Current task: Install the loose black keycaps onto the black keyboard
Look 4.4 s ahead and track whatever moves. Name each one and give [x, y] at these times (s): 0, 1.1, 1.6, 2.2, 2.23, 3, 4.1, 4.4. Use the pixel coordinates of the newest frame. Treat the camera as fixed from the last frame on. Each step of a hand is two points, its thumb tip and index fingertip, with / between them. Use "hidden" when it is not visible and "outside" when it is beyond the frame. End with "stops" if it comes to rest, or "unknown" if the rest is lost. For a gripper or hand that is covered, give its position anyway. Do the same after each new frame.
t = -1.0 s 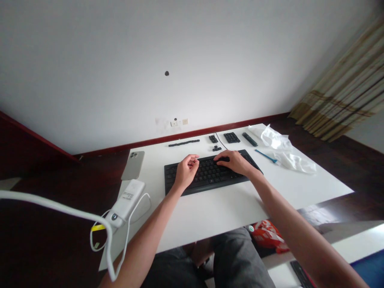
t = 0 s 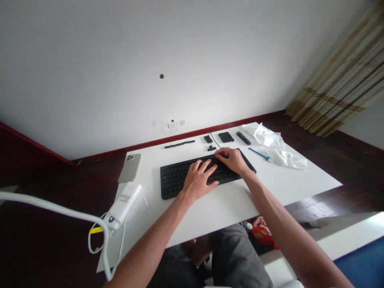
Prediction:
left hand: [217, 181]/[218, 167] [220, 182]/[219, 167] [156, 157]/[159, 160] [152, 156]/[157, 161] [152, 156]/[157, 161] [149, 155]/[154, 159] [153, 156]/[157, 160] [155, 157]/[159, 161]
right hand: [217, 156]/[215, 156] [205, 143]/[214, 152] [198, 149]/[198, 148] [168, 148]/[162, 143] [167, 149]/[162, 143] [168, 167]/[169, 166] [171, 170]/[168, 174] [173, 171]/[171, 176]

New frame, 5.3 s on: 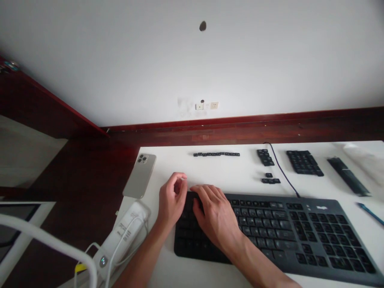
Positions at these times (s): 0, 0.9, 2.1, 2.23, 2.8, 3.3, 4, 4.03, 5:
black keycap: [196, 155] [196, 155] [195, 152] [194, 155] [218, 174] [215, 175] [212, 175] [212, 175] [194, 203]
black keycap: [200, 154] [200, 154] [198, 151] [197, 154] [222, 174] hidden hidden hidden hidden
right hand: [196, 200]/[187, 193] [193, 199]/[190, 191] [197, 157]/[195, 153] [195, 157]/[193, 155] [221, 177]/[217, 174] [217, 176]/[212, 174] [216, 174]/[211, 177] [215, 175]/[210, 178] [201, 209]/[194, 205]

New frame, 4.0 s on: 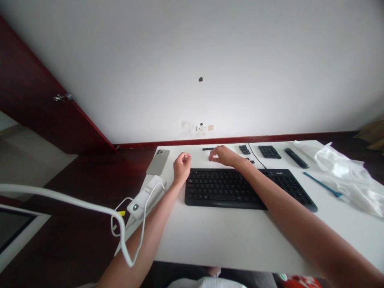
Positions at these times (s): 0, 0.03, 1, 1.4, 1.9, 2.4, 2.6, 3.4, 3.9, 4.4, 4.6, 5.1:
black keycap: [210, 159] [210, 159] [198, 171] [198, 171] [199, 170] hidden hidden hidden hidden hidden hidden hidden
left hand: [189, 158]/[191, 158] [189, 158]/[191, 158] [190, 160]/[193, 159] [190, 160]/[194, 160] [198, 166]/[200, 163] [201, 168]/[202, 164] [202, 169]/[202, 163] [198, 169]/[197, 171] [202, 169]/[204, 165] [202, 171]/[201, 169] [202, 170]/[203, 165] [202, 170]/[203, 165]
right hand: [212, 158]/[209, 161] [212, 159]/[209, 161] [203, 174]/[199, 171] [203, 173]/[199, 173] [204, 170]/[200, 173] [202, 165]/[204, 167] [197, 153]/[208, 160] [192, 151]/[203, 161] [200, 142]/[213, 151] [197, 147]/[207, 157] [204, 150]/[213, 155] [220, 161]/[216, 159]

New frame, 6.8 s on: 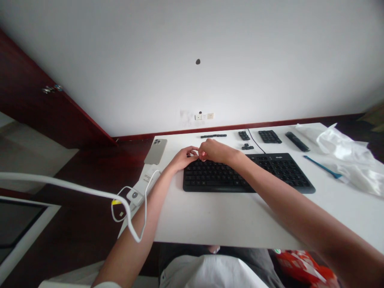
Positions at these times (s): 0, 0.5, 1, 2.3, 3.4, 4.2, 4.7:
black keycap: [202, 137] [202, 137] [202, 137] [202, 137] [220, 146] [219, 145] [206, 156]
black keycap: [205, 137] [205, 137] [205, 137] [205, 137] [223, 145] hidden hidden
right hand: [206, 157]/[203, 161] [207, 158]/[205, 161] [197, 136]/[205, 140] [207, 138]/[204, 133] [221, 148]/[220, 147] [221, 147]/[217, 146] [207, 156]/[206, 156]

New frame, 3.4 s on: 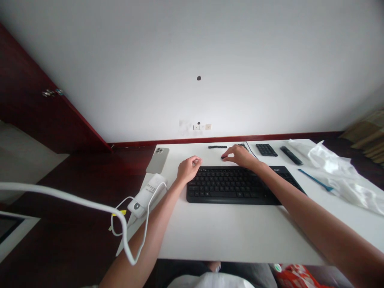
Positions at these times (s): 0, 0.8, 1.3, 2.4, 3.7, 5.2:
black keycap: [223, 158] [223, 157] [211, 167] [209, 170] hidden hidden
black keycap: [225, 157] hidden hidden [228, 159] [227, 159] [213, 169]
left hand: [202, 161]/[201, 163] [203, 164]/[203, 163] [201, 162]/[204, 163] [200, 165]/[205, 165] stops
right hand: [223, 159]/[221, 158] [223, 159]/[220, 158] [211, 167]/[210, 166] [213, 172]/[209, 175] [230, 160]/[227, 159] [216, 171]/[212, 173]

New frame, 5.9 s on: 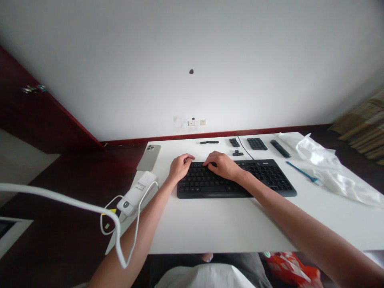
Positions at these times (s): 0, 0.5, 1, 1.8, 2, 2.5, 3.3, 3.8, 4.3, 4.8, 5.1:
black keycap: [202, 143] [202, 143] [199, 143] [210, 151] [210, 160] [208, 164] [208, 164] [207, 166] hidden hidden hidden
black keycap: [204, 142] [204, 142] [202, 142] [213, 151] [214, 152] [216, 154] stops
left hand: [189, 159]/[195, 160] [188, 157]/[193, 159] [188, 157]/[193, 159] [189, 157]/[193, 159] [190, 158]/[194, 159] [190, 158]/[195, 159] [191, 158]/[195, 160] [190, 159]/[195, 160] [199, 164]/[202, 164] [211, 174]/[211, 167] [211, 174]/[210, 167]
right hand: [210, 163]/[204, 165] [205, 145]/[202, 139] [202, 146]/[200, 145] [213, 153]/[209, 153] [211, 160]/[209, 159] [212, 164]/[207, 165] [211, 164]/[206, 165] [213, 167]/[208, 170] [221, 154]/[213, 153] [220, 155]/[216, 155] [221, 156]/[217, 156]

